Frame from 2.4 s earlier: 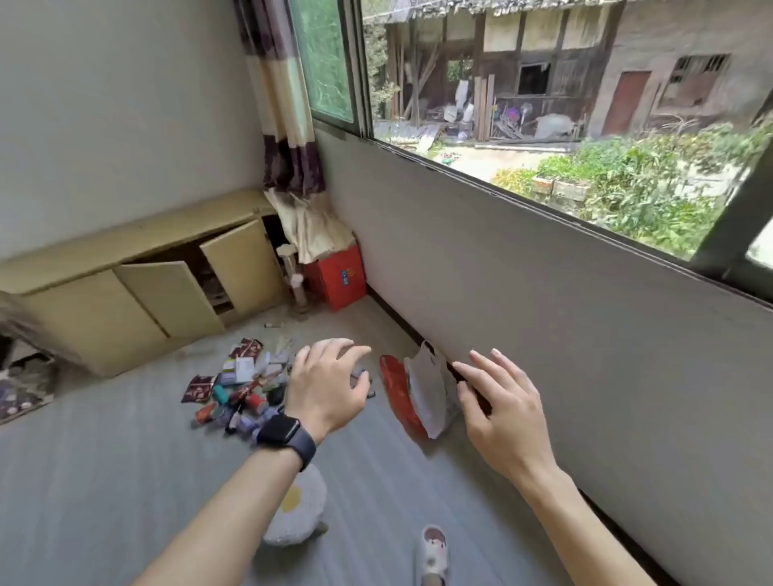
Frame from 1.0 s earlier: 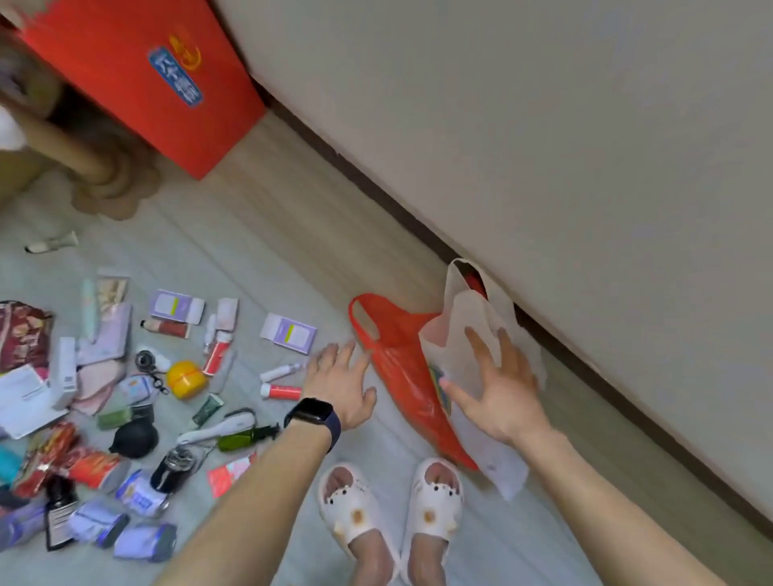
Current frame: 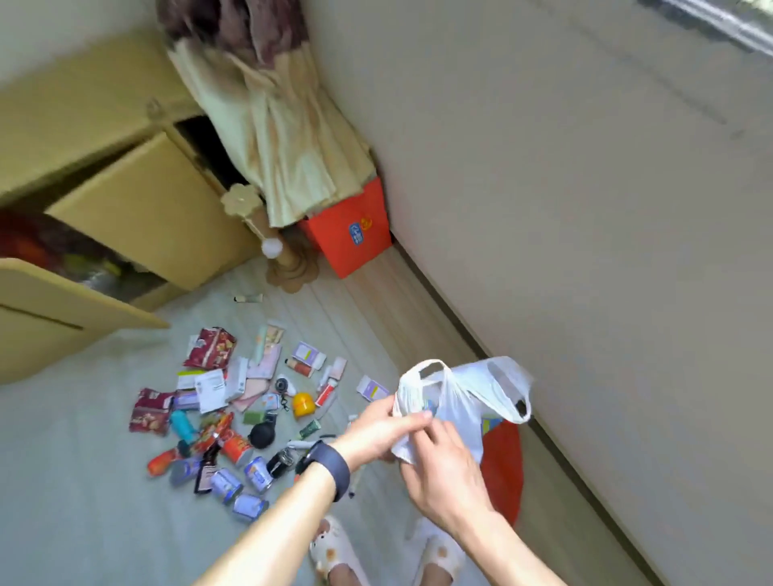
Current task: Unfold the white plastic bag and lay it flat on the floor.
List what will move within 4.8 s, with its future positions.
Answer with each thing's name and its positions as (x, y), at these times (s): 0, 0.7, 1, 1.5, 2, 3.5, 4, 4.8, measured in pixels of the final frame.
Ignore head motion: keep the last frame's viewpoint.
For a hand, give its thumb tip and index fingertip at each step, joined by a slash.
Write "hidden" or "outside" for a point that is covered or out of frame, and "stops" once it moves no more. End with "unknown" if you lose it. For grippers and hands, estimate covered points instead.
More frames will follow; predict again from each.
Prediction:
white plastic bag: (465, 399) outside outside outside outside (135, 545) (138, 570) (173, 561)
left hand: (430, 419)/(425, 420) outside outside outside outside (89, 568)/(76, 538) (99, 573)/(96, 553) outside/(133, 566)
right hand: (405, 466)/(409, 434) outside outside outside outside (126, 504)/(141, 494) (159, 539)/(140, 524) (183, 559)/(170, 537)

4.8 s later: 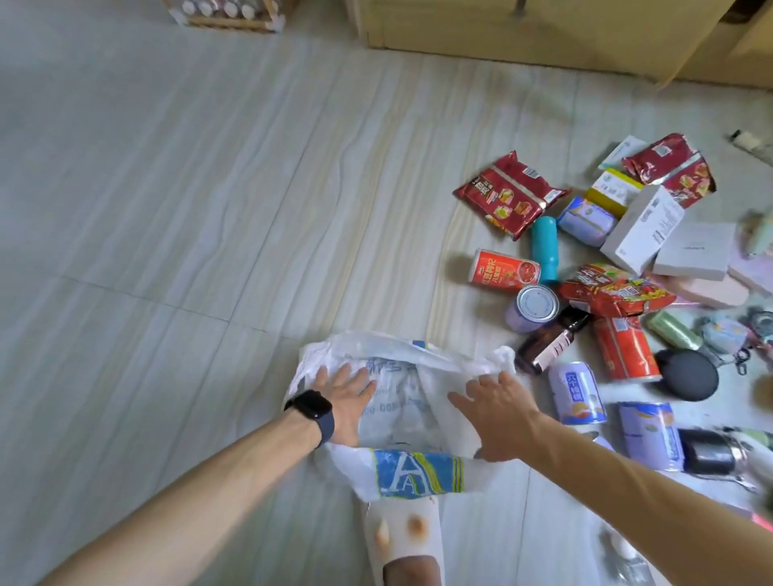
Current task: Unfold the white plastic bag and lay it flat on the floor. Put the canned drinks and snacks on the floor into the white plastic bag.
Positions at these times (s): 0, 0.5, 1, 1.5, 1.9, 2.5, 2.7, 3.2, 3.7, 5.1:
white plastic bag: (405, 417) (401, 354) (400, 366) (414, 406) (408, 365) stops
red can with white lid: (505, 271) (505, 271) (505, 271) (505, 271) (505, 271) (511, 266) (487, 256) (380, 359) (360, 327) (353, 327)
lavender drink can: (533, 308) (533, 308) (533, 308) (533, 308) (533, 308) (545, 294) (556, 288) (435, 372) (390, 336) (393, 325)
lavender drink can: (576, 394) (576, 394) (576, 394) (576, 394) (576, 394) (576, 394) (576, 394) (576, 394) (576, 394) (582, 417)
left hand: (358, 437)/(374, 376) (352, 374)/(358, 313) (374, 397)/(372, 318) (443, 349)/(444, 287) (490, 282)/(496, 233) (506, 281)/(493, 245) (490, 273)/(471, 229) (401, 375)/(377, 330) (374, 337)/(352, 305) (546, 386)/(561, 388)
right hand: (470, 451)/(454, 392) (478, 368)/(461, 311) (447, 418)/(442, 341) (476, 352)/(471, 327) (538, 314)/(559, 273) (530, 298)/(562, 263) (541, 293)/(574, 272) (420, 373)/(449, 359) (400, 343)/(386, 302) (577, 482)/(612, 465)

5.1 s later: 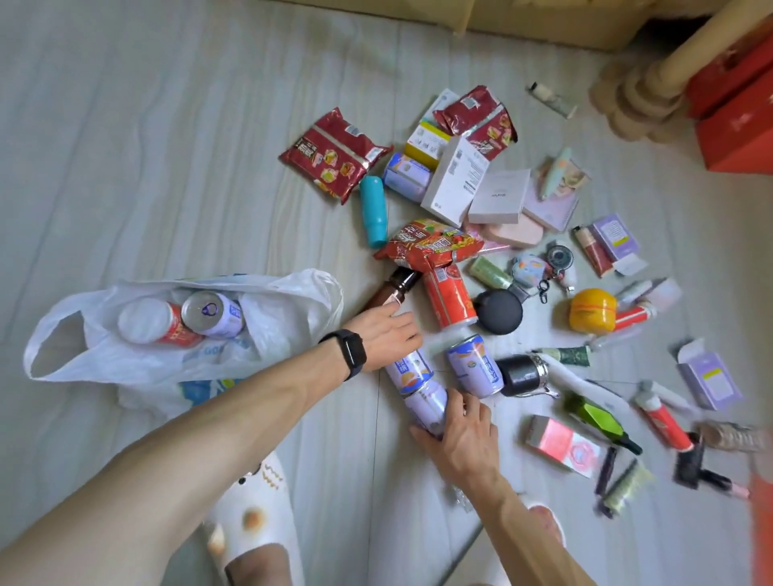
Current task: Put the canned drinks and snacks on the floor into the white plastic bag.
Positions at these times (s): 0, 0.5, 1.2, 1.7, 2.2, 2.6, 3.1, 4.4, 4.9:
white plastic bag: (199, 338) (199, 338) (199, 338) (199, 338) (236, 334) (239, 326) stops
lavender drink can: (407, 369) (250, 333) (183, 373) (147, 372) stops
lavender drink can: (428, 406) (360, 368) (232, 368) (189, 363) (192, 362) (195, 360) stops
red can with white lid: (449, 296) (449, 296) (449, 296) (449, 296) (449, 296) (449, 296) (449, 296) (229, 274) (245, 265)
lavender drink can: (475, 366) (475, 366) (475, 366) (475, 366) (475, 366) (475, 366) (475, 366) (335, 362) (249, 333)
left hand: (379, 346)/(393, 344) (262, 368)/(230, 321) (193, 390)/(164, 353) (158, 398)/(125, 372) (227, 358)/(236, 311) (255, 346)/(263, 284) (427, 332)/(465, 288) (245, 283)/(207, 246) (263, 282)/(228, 248)
right hand: (412, 429)/(444, 405) (336, 400)/(360, 365) (214, 396)/(241, 351) (200, 383)/(212, 336) (323, 331)/(319, 295) (316, 332)/(299, 284) (495, 377)/(512, 328) (325, 390)/(353, 342) (248, 358)/(250, 301)

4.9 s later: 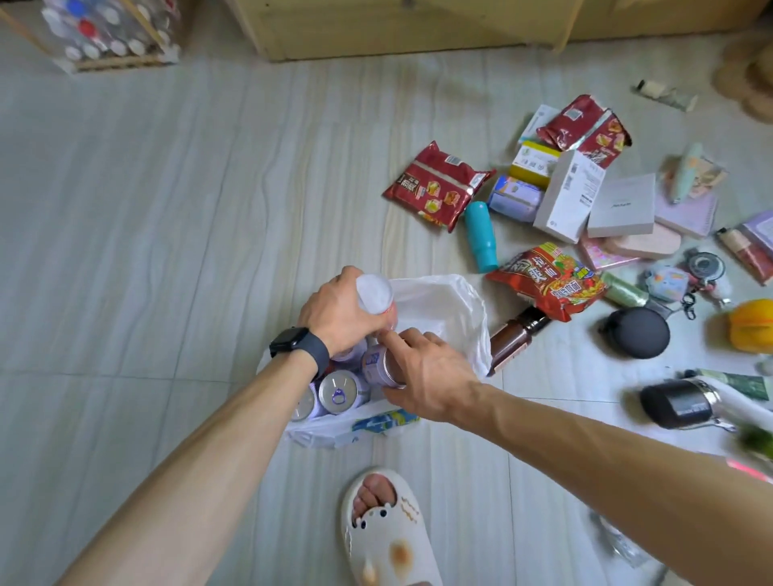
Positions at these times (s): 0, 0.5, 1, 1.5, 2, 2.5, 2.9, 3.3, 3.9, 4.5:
white plastic bag: (393, 356) (393, 356) (369, 357) (374, 375) stops
red can with white lid: (376, 301) (389, 328) (390, 334) (390, 334) (390, 334) (390, 334) (390, 334) (390, 334) hidden hidden
lavender drink can: (384, 366) (401, 379) (390, 379) (390, 379) (390, 379) (390, 379) (390, 379) (390, 379) hidden hidden
dark red noodle packet: (436, 185) (436, 185) (436, 185) (436, 185) (436, 185) (450, 158) (363, 232) (321, 333) (332, 362) (312, 407)
orange-red snack packet: (550, 279) (550, 279) (550, 279) (550, 279) (550, 279) (564, 234) (583, 251) (468, 313) (418, 353) (257, 384)
left hand: (397, 316)/(361, 286) (395, 345)/(385, 298) (409, 393)/(420, 346) (451, 333)/(471, 268) (460, 231)/(441, 195) (431, 151)/(422, 156) (301, 211)/(313, 221) (278, 330)/(286, 335) (297, 332)/(301, 331) (227, 338)/(231, 341)
right hand: (388, 391)/(384, 335) (419, 398)/(413, 348) (485, 353)/(477, 332) (499, 350)/(496, 293) (531, 294)/(553, 243) (576, 255)/(579, 212) (612, 229)/(602, 198) (495, 277)/(480, 238) (447, 308)/(435, 281) (346, 287)/(331, 258)

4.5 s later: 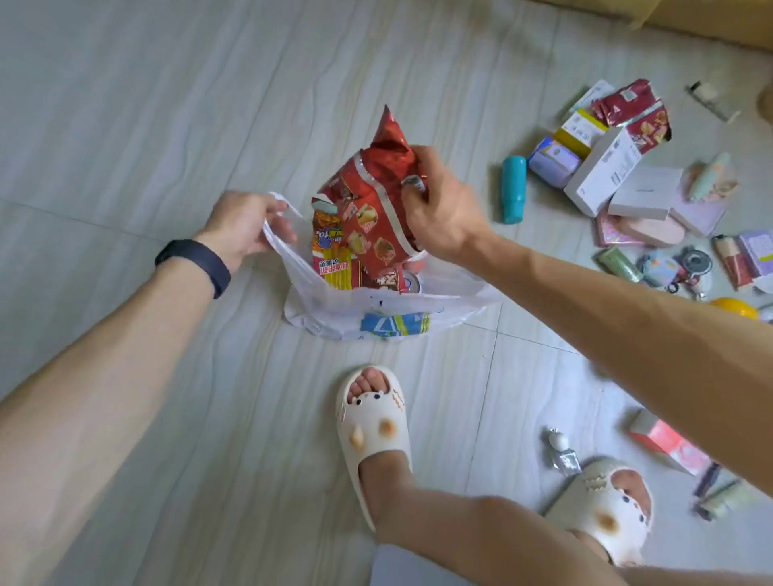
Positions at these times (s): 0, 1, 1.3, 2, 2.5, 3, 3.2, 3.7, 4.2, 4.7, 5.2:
white plastic bag: (374, 296) (365, 284) (357, 267) (361, 271) (380, 267) (374, 274) (389, 286) (401, 279) stops
orange-red snack packet: (374, 203) (399, 226) stops
lavender drink can: (554, 162) (554, 162) (554, 162) (554, 162) (554, 162) (554, 162) (554, 162) (554, 162) (554, 162) (554, 162) (571, 209)
round yellow container: (734, 308) (734, 308) (734, 308) (734, 308) (734, 308) (734, 308) (734, 308) (734, 308) (734, 308) (734, 308) (712, 312)
left hand: (284, 209)/(285, 214) (348, 185)/(341, 191) (307, 115)/(305, 127) (248, 78)/(264, 54) (287, 188)/(275, 166) (332, 242)/(340, 168) (308, 287)/(329, 194) (484, 221)/(559, 123) (619, 248)/(685, 192) (553, 180)/(566, 139) (566, 222)/(558, 195)
right hand: (413, 180)/(402, 154) (420, 238)/(436, 247) (492, 158)/(488, 149) (524, 165)/(516, 148) (525, 192)/(521, 184) (474, 301)/(468, 235) (487, 331)/(485, 235) (583, 322)/(583, 219) (706, 367)/(734, 308) (703, 308)/(747, 284) (697, 308)/(720, 300)

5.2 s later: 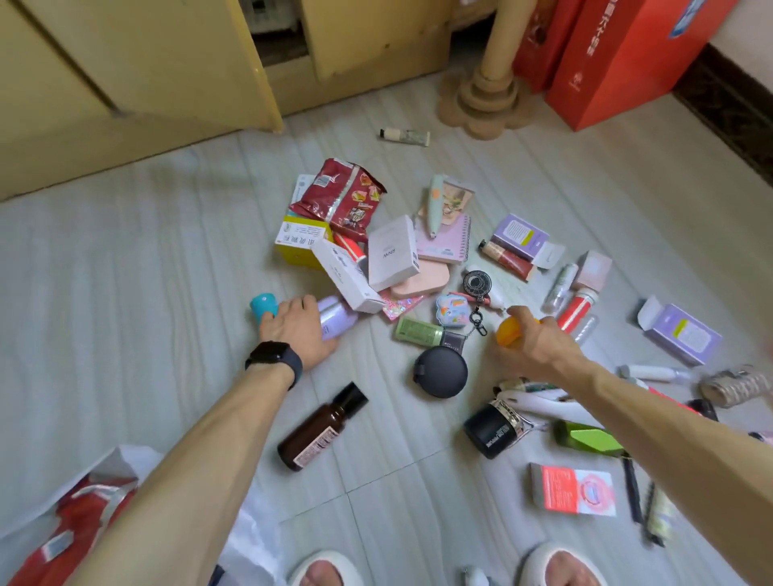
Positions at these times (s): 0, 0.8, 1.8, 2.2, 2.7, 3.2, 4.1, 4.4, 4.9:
white plastic bag: (133, 520) (133, 520) (179, 521) (193, 507) (198, 495) (187, 517) (168, 558) (191, 557) (214, 558)
lavender drink can: (332, 317) outside outside (177, 579) (218, 553) hidden hidden hidden hidden
round yellow container: (512, 331) outside (224, 585) (224, 585) (224, 585) (224, 585) (224, 585) hidden hidden
left hand: (335, 333)/(311, 312) outside outside outside/(168, 549) (246, 572)/(208, 524) outside/(93, 557) outside outside outside/(13, 558)
right hand: (495, 341)/(511, 313) outside (271, 539)/(337, 469) (299, 516)/(347, 488) (320, 455)/(306, 473) (274, 505)/(245, 525) outside outside/(193, 578) (292, 527)/(300, 472)

